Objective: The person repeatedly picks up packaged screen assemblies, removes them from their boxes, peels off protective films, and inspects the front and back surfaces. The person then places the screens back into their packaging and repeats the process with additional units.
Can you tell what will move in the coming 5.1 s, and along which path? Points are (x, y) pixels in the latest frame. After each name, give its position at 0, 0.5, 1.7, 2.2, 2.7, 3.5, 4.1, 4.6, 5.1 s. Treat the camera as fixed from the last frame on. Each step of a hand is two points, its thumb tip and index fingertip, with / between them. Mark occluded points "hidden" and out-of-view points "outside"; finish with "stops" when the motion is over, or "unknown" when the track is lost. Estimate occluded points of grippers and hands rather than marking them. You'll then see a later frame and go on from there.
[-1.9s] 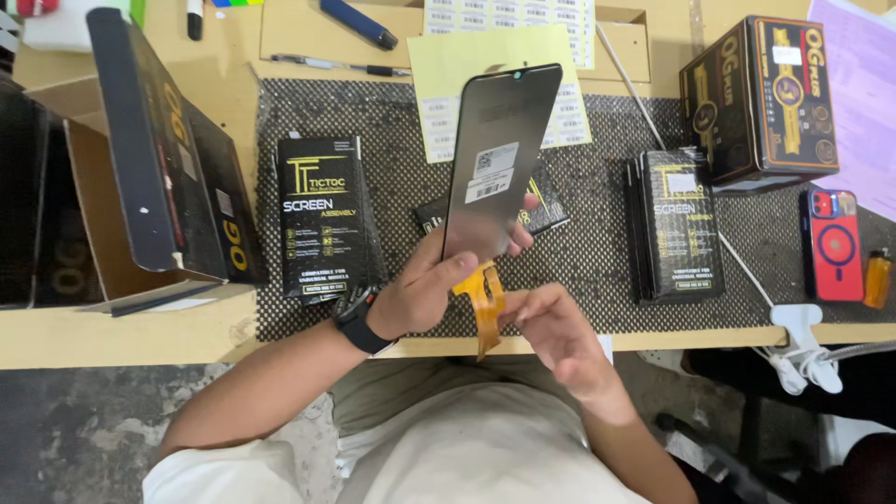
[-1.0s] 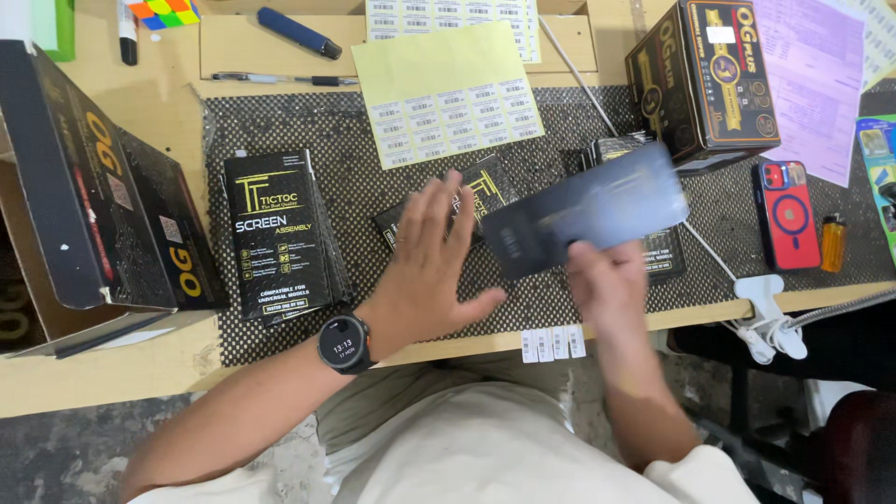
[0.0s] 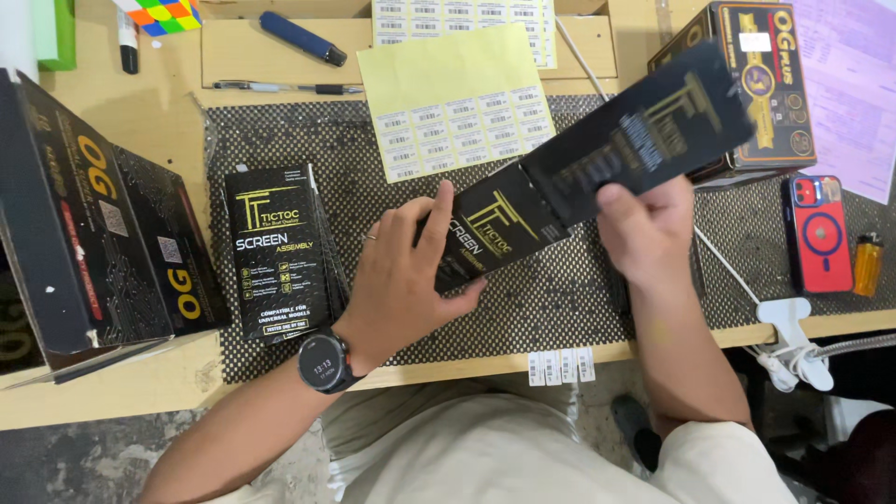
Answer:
black TICTOC screen box: (472, 234) (468, 260) (320, 256) (287, 258) stops
black TICTOC screen box: (653, 272) (653, 272) (677, 235) (442, 251) (409, 271) (425, 259) (417, 229) (389, 222) (389, 222)
phone screen assembly with orange flex cable: hidden hidden hidden hidden hidden (651, 163) (606, 193) (519, 251) (503, 233)
left hand: (487, 284)/(449, 197) (500, 305)/(433, 210) (364, 299)/(299, 233) (460, 266)/(490, 223) (442, 276)/(482, 266) (483, 307)/(445, 249) (476, 313)/(436, 222) (474, 317)/(521, 287) (472, 308)/(493, 249)
right hand: (609, 198)/(604, 176) (485, 309)/(469, 254) (621, 254)/(690, 193) (549, 216)/(561, 239) (524, 275)/(500, 264) (733, 166)/(722, 173) (695, 186)/(687, 203) (566, 244)/(562, 218) (480, 277)/(476, 260)

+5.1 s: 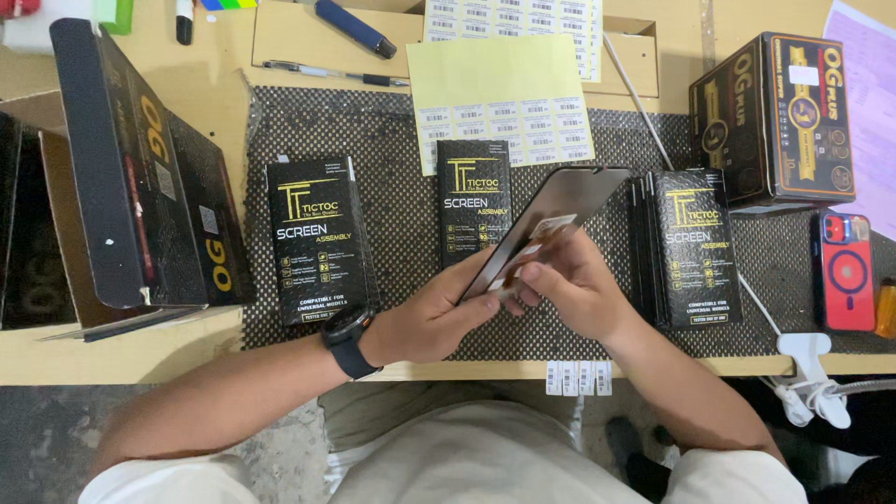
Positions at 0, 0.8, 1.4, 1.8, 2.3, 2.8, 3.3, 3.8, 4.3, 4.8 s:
phone screen assembly with orange flex cable: (543, 235) (526, 212) (529, 213) (517, 195) (491, 185) (498, 203) (490, 187) (495, 190) (487, 184) (448, 160)
left hand: (504, 307)/(532, 251) (510, 281)/(529, 281) (506, 278)/(526, 281) (508, 261)/(519, 276) (492, 275)/(509, 235) (510, 303)/(512, 240) (493, 277)/(502, 252) (497, 280)/(506, 257) (468, 274)/(491, 225) (464, 301)/(491, 211)
right hand: (515, 277)/(512, 259) (494, 290)/(503, 259) (495, 284)/(502, 269) (502, 282)/(510, 252) (503, 287)/(524, 255) (502, 291)/(508, 277) (498, 290)/(508, 285) (498, 289)/(510, 288) (497, 288)/(503, 279) (497, 311)/(487, 310)

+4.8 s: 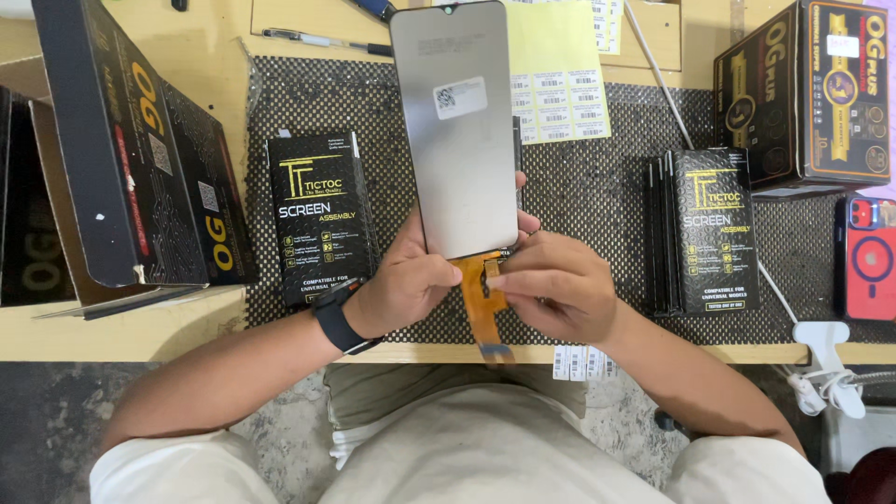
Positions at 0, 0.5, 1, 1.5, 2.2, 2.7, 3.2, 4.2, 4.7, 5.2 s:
phone screen assembly with orange flex cable: (458, 133) (461, 135) (463, 134) (466, 137) (467, 137) (428, 106) (447, 105) (471, 123) (529, 167) (529, 170)
left hand: (472, 282)/(502, 188) (462, 280)/(485, 172) (464, 281)/(486, 178) (462, 292)/(484, 170) (462, 265)/(488, 169) (436, 200)/(470, 139) (457, 210)/(481, 172) (463, 230)/(496, 193) (505, 292)/(521, 219) (505, 284)/(525, 228)
right hand: (506, 293)/(496, 292) (510, 314)/(494, 298) (516, 320)/(489, 298) (524, 321)/(491, 291) (515, 310)/(487, 283) (511, 358)/(472, 350) (513, 336)/(515, 306) (506, 322)/(519, 297) (534, 291)/(555, 211) (521, 259)/(594, 183)

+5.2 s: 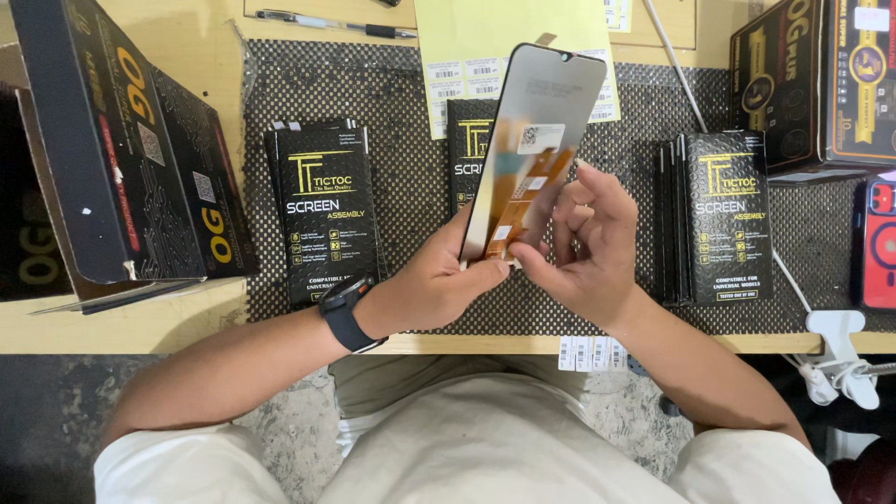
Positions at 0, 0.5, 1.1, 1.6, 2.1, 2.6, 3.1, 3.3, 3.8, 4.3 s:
phone screen assembly with orange flex cable: (532, 157) (560, 162) (596, 172) (609, 196) (534, 84) (598, 139) (568, 108) (560, 109) (557, 125) (561, 136)
clear printed protective film: hidden (560, 162) (596, 172) (609, 196) (525, 225) (628, 232) (559, 244) (545, 242) (537, 236) (542, 234)
left hand: (508, 276)/(529, 218) (463, 217)/(512, 164) (527, 270)/(538, 261) (541, 299)/(559, 279) (505, 225)/(499, 200) (489, 259)/(509, 235) (445, 203)/(453, 135) (430, 193)/(438, 126) (427, 192)/(421, 123) (427, 187)/(430, 140)
right hand: (524, 250)/(600, 170) (515, 276)/(523, 186) (601, 213)/(588, 192) (741, 150)/(745, 160) (572, 315)/(567, 312) (775, 243)/(760, 243) (711, 257)/(703, 251) (692, 256)/(681, 245) (675, 250)/(672, 242) (690, 255)/(682, 249)

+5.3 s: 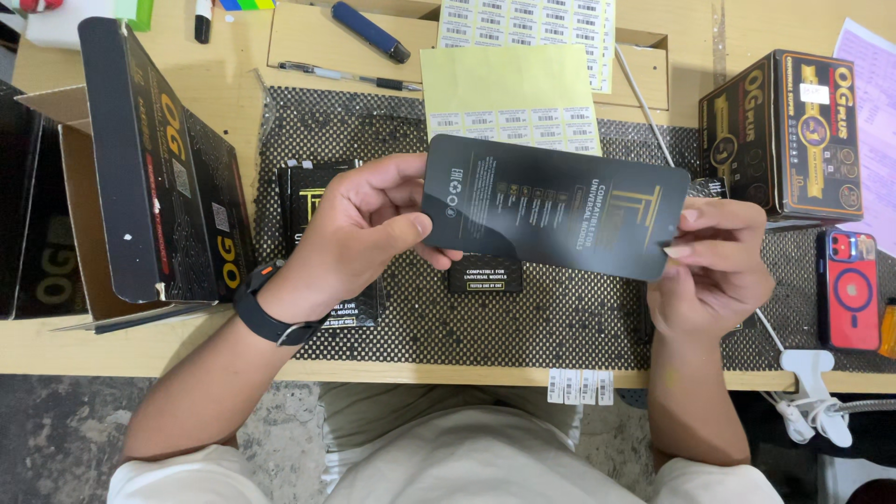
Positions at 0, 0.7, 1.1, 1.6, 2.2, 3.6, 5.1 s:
phone screen assembly with orange flex cable: (553, 207) (553, 229) (554, 235) (557, 246) (552, 233) (558, 163) (559, 196)
clear printed protective film: (553, 209) (553, 227) (554, 234) (557, 229) (560, 238) (558, 163) (559, 196)
left hand: (429, 229)/(458, 177) (445, 232)/(464, 210) (448, 221)/(462, 226) (454, 232)/(469, 226) (455, 224)/(467, 221) (482, 250)/(474, 222) (512, 283)/(527, 250)
right hand: (670, 266)/(678, 263) (681, 259)/(679, 250) (680, 241)/(682, 240) (696, 233)/(697, 232) (700, 266)/(700, 269) (640, 230)/(660, 164) (554, 249)/(544, 235)

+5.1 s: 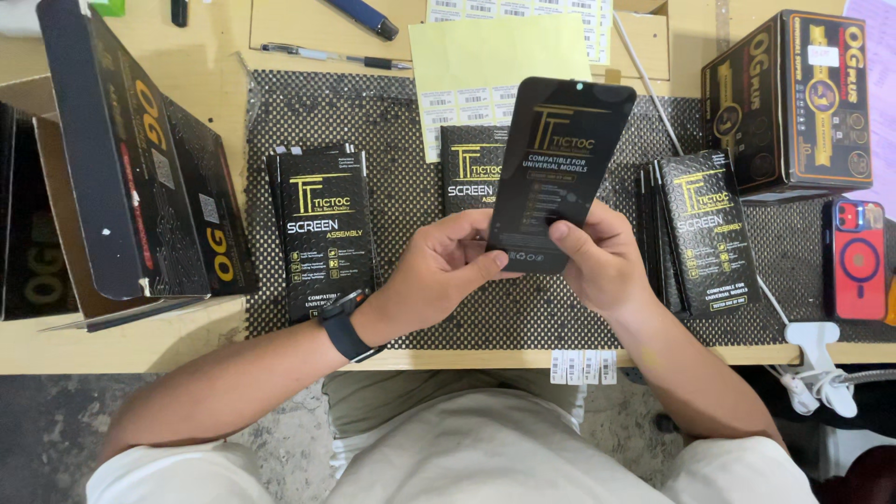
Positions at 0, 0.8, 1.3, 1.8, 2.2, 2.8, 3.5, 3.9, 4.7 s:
phone screen assembly with orange flex cable: (557, 175) (561, 190) (560, 189) (560, 187) (571, 196) (540, 233) (514, 250) (505, 254) (512, 249)
clear printed protective film: (557, 175) (561, 190) (560, 189) (560, 187) (571, 196) (540, 233) (514, 250) (505, 254) (512, 249)
left hand: (511, 266)/(525, 232) (518, 272)/(529, 236) (520, 276)/(530, 238) (517, 275)/(528, 230) (521, 280)/(534, 238) (520, 277)/(518, 217) (467, 226)/(509, 223) (477, 236)/(493, 219) (474, 228)/(503, 222)
right hand: (554, 230)/(543, 216) (562, 225)/(555, 200) (567, 225)/(558, 191) (647, 200)/(561, 188) (597, 204)/(565, 187) (542, 247)/(538, 225) (530, 268)/(521, 232) (519, 273)/(510, 238) (526, 270)/(523, 234)

